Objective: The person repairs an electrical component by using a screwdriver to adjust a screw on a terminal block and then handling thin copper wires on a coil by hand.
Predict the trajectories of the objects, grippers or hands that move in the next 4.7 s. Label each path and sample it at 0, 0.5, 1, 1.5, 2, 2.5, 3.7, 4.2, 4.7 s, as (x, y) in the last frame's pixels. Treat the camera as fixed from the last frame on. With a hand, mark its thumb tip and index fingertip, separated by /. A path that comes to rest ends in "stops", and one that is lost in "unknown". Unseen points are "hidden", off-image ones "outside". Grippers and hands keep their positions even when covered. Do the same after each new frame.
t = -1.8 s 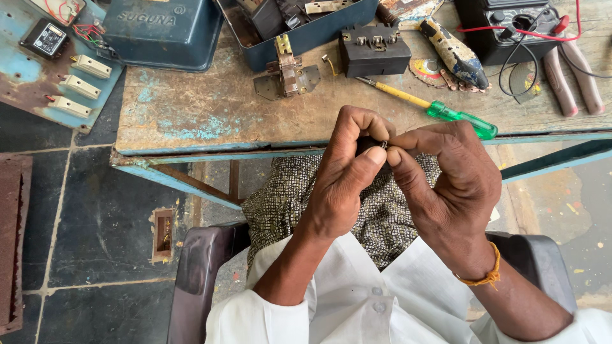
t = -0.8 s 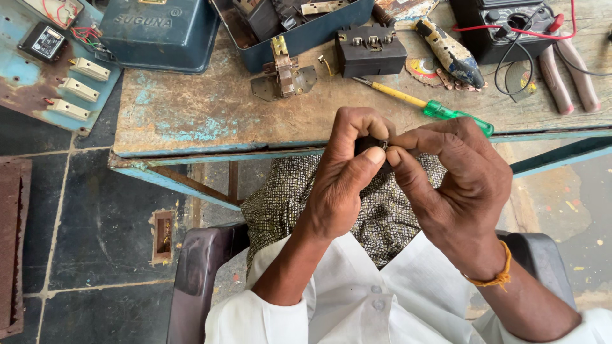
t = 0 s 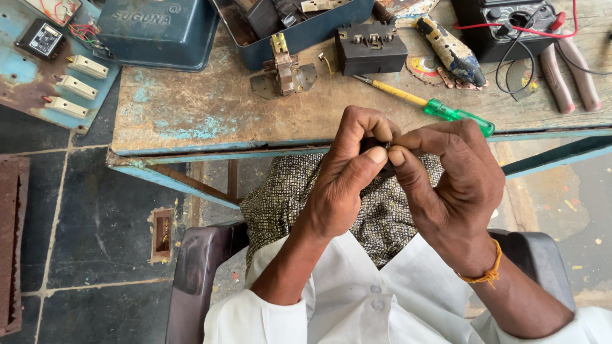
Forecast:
green-handled screwdriver with yellow shaft: (425, 103) (425, 103) (425, 103) (425, 103) (425, 103) (425, 103) (429, 109) (461, 166) (455, 171)
small black coil with terminals: (374, 148) (375, 153) (375, 149) (375, 147) (376, 150) (377, 155) (363, 154) (361, 148) (359, 150)
left hand: (378, 153)/(381, 143) (376, 152)/(381, 137) (379, 153)/(380, 140) (380, 152)/(384, 143) (380, 153)/(383, 139) (377, 153)/(379, 137) (348, 134)/(361, 129) (353, 135)/(357, 124) (349, 138)/(353, 129)
right hand: (392, 153)/(409, 142) (390, 149)/(399, 133) (393, 151)/(405, 142) (396, 155)/(407, 138) (394, 152)/(400, 134) (396, 155)/(402, 139) (435, 124)/(448, 107) (475, 192)/(493, 165) (472, 198)/(490, 171)

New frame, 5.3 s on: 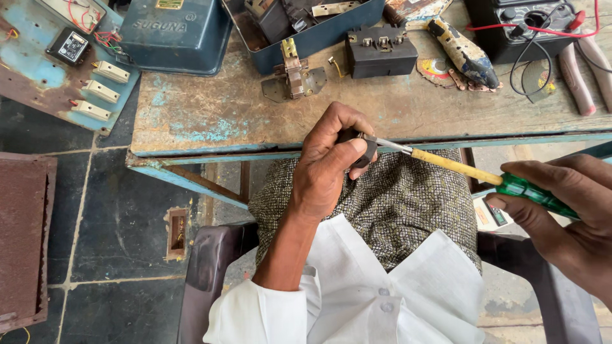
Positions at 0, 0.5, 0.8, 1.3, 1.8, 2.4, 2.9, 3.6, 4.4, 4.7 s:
green-handled screwdriver with yellow shaft: (475, 174) (476, 180) (473, 181) (467, 189) (464, 187) (459, 191) (452, 203) (449, 201) (450, 200) (449, 208)
left hand: (360, 141)/(364, 137) (364, 146)/(368, 137) (362, 147)/(366, 140) (365, 149)/(369, 141) (363, 150)/(367, 142) (361, 150)/(365, 142) (360, 153)/(366, 144) (356, 154)/(361, 147) (354, 151)/(369, 147) (353, 154)/(367, 151)
right hand: (498, 200)/(514, 165) (501, 206)/(523, 171) (496, 203)/(491, 185) (496, 222)/(483, 195) (478, 217)/(490, 188) (474, 211)/(484, 190) (482, 221)/(466, 215) (464, 233)/(480, 200) (475, 228)/(472, 200) (463, 242)/(472, 215)

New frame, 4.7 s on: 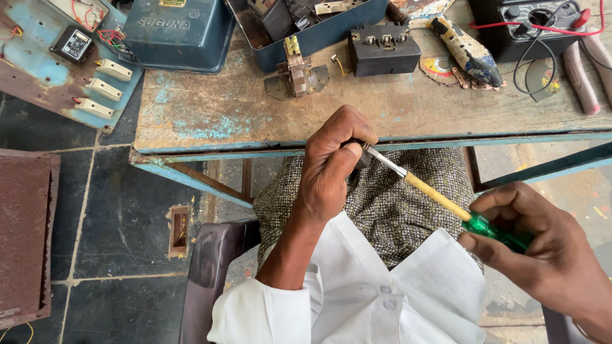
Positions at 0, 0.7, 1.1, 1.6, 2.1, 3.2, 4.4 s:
green-handled screwdriver with yellow shaft: (450, 205) (445, 209) (451, 202) (445, 203) (439, 208) (425, 214) (428, 210)
left hand: (353, 151)/(368, 148) (349, 145)/(362, 147) (351, 145)/(366, 148) (346, 143)/(361, 147) (344, 143)/(359, 146) (341, 146)/(356, 146) (342, 139)/(353, 143)
right hand: (465, 240)/(474, 213) (469, 233)/(465, 210) (469, 228)/(480, 204) (465, 233)/(475, 213) (463, 236)/(464, 221) (456, 226)/(438, 229) (448, 246)/(453, 223)

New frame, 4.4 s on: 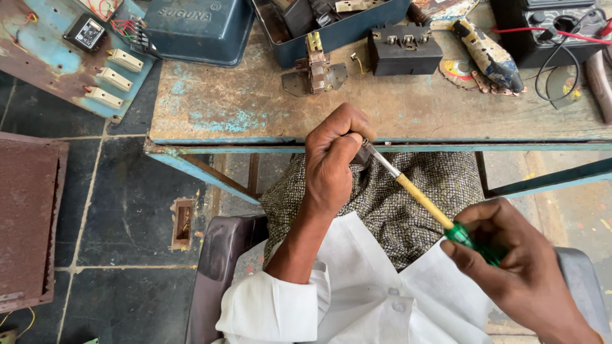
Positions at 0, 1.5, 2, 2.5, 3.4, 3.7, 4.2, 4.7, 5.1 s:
green-handled screwdriver with yellow shaft: (436, 212) (441, 210) (451, 214) (442, 222) (441, 231) (432, 220) (440, 223) (442, 234) (439, 221)
left hand: (355, 138)/(366, 142) (346, 153)/(356, 142) (359, 169)/(365, 158) (353, 155)/(363, 148) (356, 156)/(362, 150) (351, 153)/(357, 149) (351, 155)/(357, 151) (351, 156)/(357, 151) (355, 155)/(359, 145)
right hand: (455, 249)/(460, 227) (453, 234)/(473, 213) (462, 240)/(479, 224) (471, 250)/(459, 223) (457, 265)/(448, 241) (443, 257)/(449, 217) (459, 263)/(468, 235) (467, 253)/(445, 234) (453, 251)/(451, 220)

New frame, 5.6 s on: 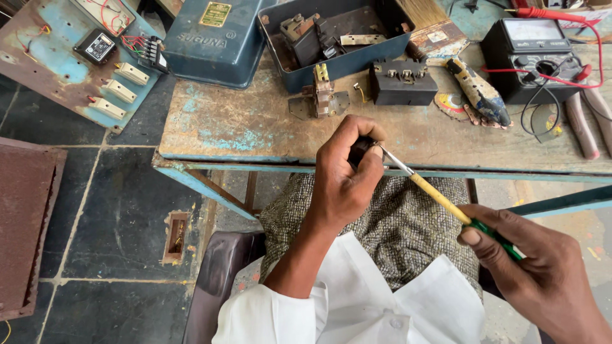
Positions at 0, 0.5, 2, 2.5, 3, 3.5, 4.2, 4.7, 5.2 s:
green-handled screwdriver with yellow shaft: (450, 206) (432, 171) (427, 118) stops
small black coil with terminals: (363, 153) (366, 153) (379, 113) (370, 120) (372, 124) (372, 133) (372, 135) (372, 136) (374, 142)
left hand: (374, 153)/(380, 143) (374, 152)/(376, 147) (386, 124)/(383, 101) (368, 119)/(367, 111) (364, 115)/(368, 114) (372, 112)/(372, 111) (370, 109)/(378, 114) (370, 111)/(379, 114) (373, 115)/(379, 120)
right hand: (467, 237)/(464, 214) (438, 183)/(433, 161) (400, 138)/(402, 131) (397, 149)/(402, 132) (401, 137)/(405, 121) (390, 135)/(382, 123) (394, 137)/(380, 142) (394, 142)/(378, 142) (391, 145)/(383, 145)

